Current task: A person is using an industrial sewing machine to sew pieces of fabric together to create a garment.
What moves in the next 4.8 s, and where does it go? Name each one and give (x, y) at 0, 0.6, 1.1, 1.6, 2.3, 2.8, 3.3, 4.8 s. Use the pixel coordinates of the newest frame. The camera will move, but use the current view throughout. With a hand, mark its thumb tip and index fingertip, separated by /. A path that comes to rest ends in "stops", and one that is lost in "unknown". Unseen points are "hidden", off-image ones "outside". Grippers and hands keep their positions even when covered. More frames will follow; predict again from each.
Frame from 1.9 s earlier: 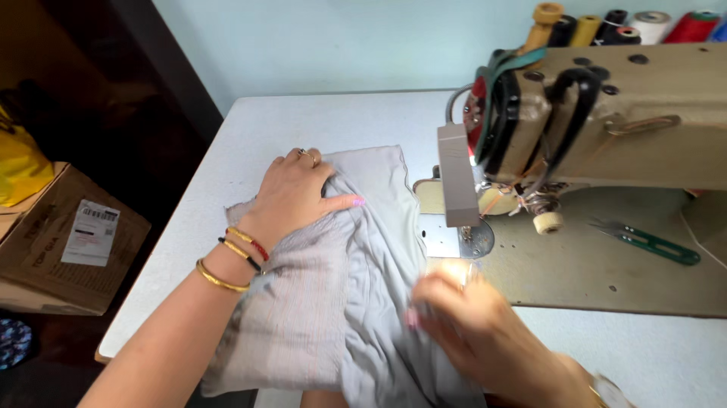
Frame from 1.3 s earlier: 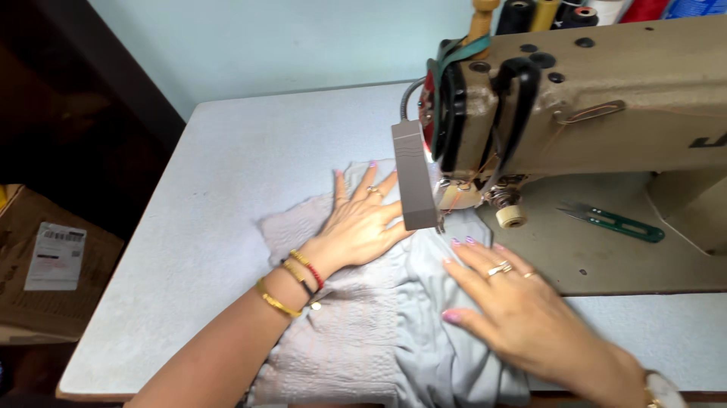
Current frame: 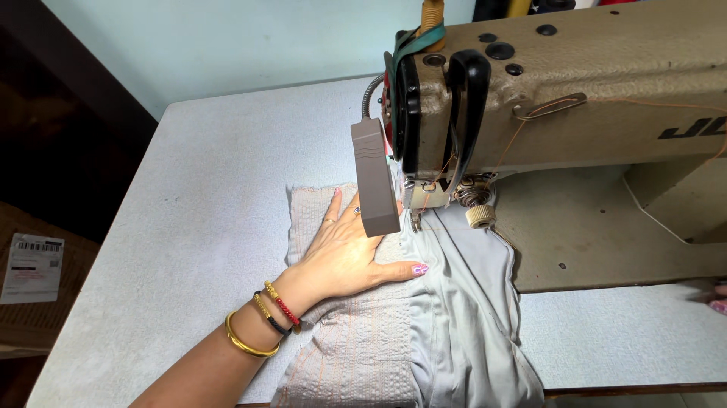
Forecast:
light grey garment with shirred panel: (403, 300) (409, 302) (407, 297) (419, 294) (422, 295) (422, 295) (423, 296) (431, 286)
left hand: (425, 270)/(401, 204) (424, 272)/(404, 220) (425, 271)/(407, 211) (428, 272)/(416, 186) (433, 269)/(432, 190) (432, 274)/(411, 197) (430, 270)/(427, 190) (432, 261)/(432, 187)

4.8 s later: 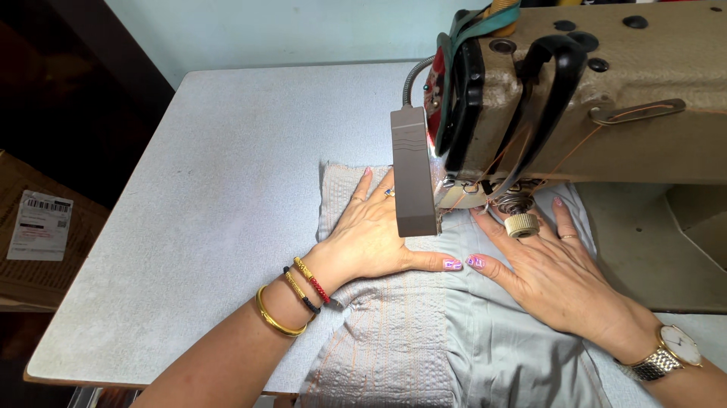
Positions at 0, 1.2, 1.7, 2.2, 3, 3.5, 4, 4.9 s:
light grey garment with shirred panel: (448, 292) (445, 285) (445, 291) (449, 292) (446, 286) (445, 279) stops
left hand: (453, 268)/(460, 188) (446, 252)/(445, 169) (435, 243)/(443, 178) (449, 314)/(422, 238) (449, 286)/(428, 205) (447, 267)/(435, 196) (446, 251)/(440, 185) (443, 300)/(421, 235)
right hand: (477, 263)/(476, 211) (473, 244)/(475, 205) (484, 232)/(483, 190) (474, 318)/(489, 244) (475, 286)/(483, 215) (475, 265)/(482, 206) (474, 237)/(473, 189) (484, 287)/(478, 230)

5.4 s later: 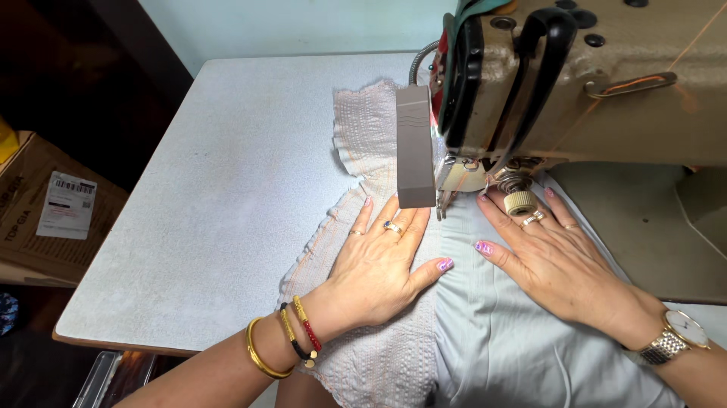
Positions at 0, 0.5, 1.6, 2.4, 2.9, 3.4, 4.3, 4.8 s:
light grey garment with shirred panel: (449, 252) (452, 245) (455, 238) (459, 230) (457, 219) (456, 205) stops
left hand: (447, 265)/(425, 210) (446, 246)/(429, 206) (446, 272)/(427, 211) (446, 251)/(434, 203) (443, 232)/(445, 175) (444, 231)/(444, 163) (432, 249)/(437, 201) (432, 248)/(434, 201)
right hand: (486, 255)/(480, 200) (484, 232)/(481, 188) (465, 282)/(469, 222) (475, 255)/(468, 201) (473, 230)/(466, 192) (471, 213)/(473, 195) (459, 263)/(461, 209) (525, 222)/(521, 208)

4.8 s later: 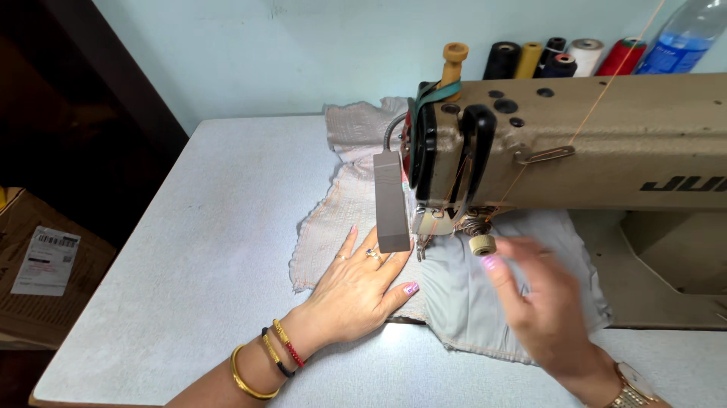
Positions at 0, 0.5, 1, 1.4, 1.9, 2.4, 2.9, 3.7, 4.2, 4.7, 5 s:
light grey garment with shirred panel: (437, 249) (434, 248) (434, 248) (434, 248) (434, 248) (431, 244) (434, 243) (432, 233) (427, 219) (425, 210) (421, 206)
orange sewing thread: (513, 184) (506, 187) (512, 185) (520, 182) (559, 176) (517, 179) stops
left hand: (414, 288)/(414, 245) (412, 288)/(412, 243) (409, 289)/(411, 240) (407, 291)/(404, 248) (409, 289)/(404, 247) (408, 289)/(406, 244) (407, 292)/(408, 245) (405, 276)/(406, 241) (403, 259)/(410, 217) (405, 249)/(411, 208) (407, 242)/(411, 207)
right hand: (492, 261)/(488, 249) (490, 208)/(494, 212) (515, 214)/(538, 200) (505, 205)/(510, 210) (580, 194)/(594, 201) (469, 287)/(467, 268) (448, 316)/(446, 267) (446, 300)/(447, 254) (444, 280)/(445, 239) (443, 265)/(443, 236) (445, 260)/(447, 235)

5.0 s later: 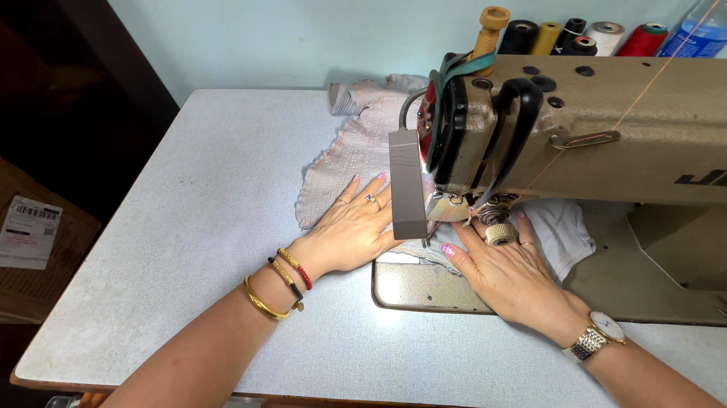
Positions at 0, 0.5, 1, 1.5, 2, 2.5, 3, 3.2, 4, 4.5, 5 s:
light grey garment with shirred panel: (429, 193) (422, 181) (398, 168) (390, 167) (311, 263) (385, 326) (422, 335) (427, 335) (431, 325) (431, 312) (429, 303)
left hand: (414, 231)/(417, 193) (412, 220)/(415, 187) (412, 202)/(410, 178) (391, 173)/(385, 157) (356, 287)/(340, 314) (415, 318)/(414, 245) (445, 324)/(413, 247) (443, 321)/(412, 245) (437, 304)/(420, 223) (426, 282)/(416, 209) (424, 263)/(417, 194)
right hand: (451, 250)/(453, 224) (442, 238)/(451, 219) (439, 224)/(454, 222) (470, 229)/(468, 228) (416, 331)/(423, 311) (502, 324)/(468, 286) (444, 330)/(459, 264) (446, 329)/(458, 264) (448, 312)/(456, 250) (449, 290)/(455, 235) (445, 269)/(451, 222)

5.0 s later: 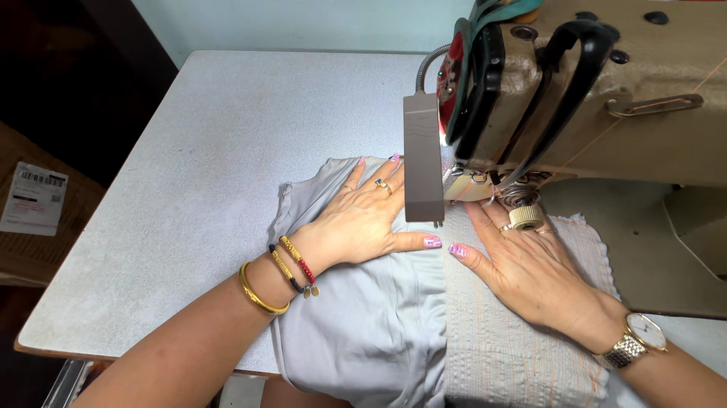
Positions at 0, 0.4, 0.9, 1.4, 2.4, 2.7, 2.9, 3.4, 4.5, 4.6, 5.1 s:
light grey garment with shirred panel: (437, 286) (435, 277) (431, 272) (434, 267) (437, 256) (435, 250) (435, 249) (434, 246) (434, 253) stops
left hand: (434, 243)/(429, 168) (433, 229)/(430, 148) (442, 284)/(427, 229) (427, 272)/(426, 217) (421, 224)/(435, 176) (422, 199)/(434, 165) (423, 197)/(432, 164) (450, 286)/(426, 237) (425, 277)/(419, 215) (425, 275)/(427, 210) (425, 276)/(421, 253)
right hand: (456, 251)/(465, 200) (456, 229)/(467, 219) (455, 287)/(476, 230) (466, 283)/(487, 223) (468, 240)/(486, 201) (462, 221)/(492, 212) (451, 209)/(485, 208) (482, 224)/(485, 219) (470, 277)/(481, 216) (471, 275)/(481, 214) (471, 273)/(482, 210)

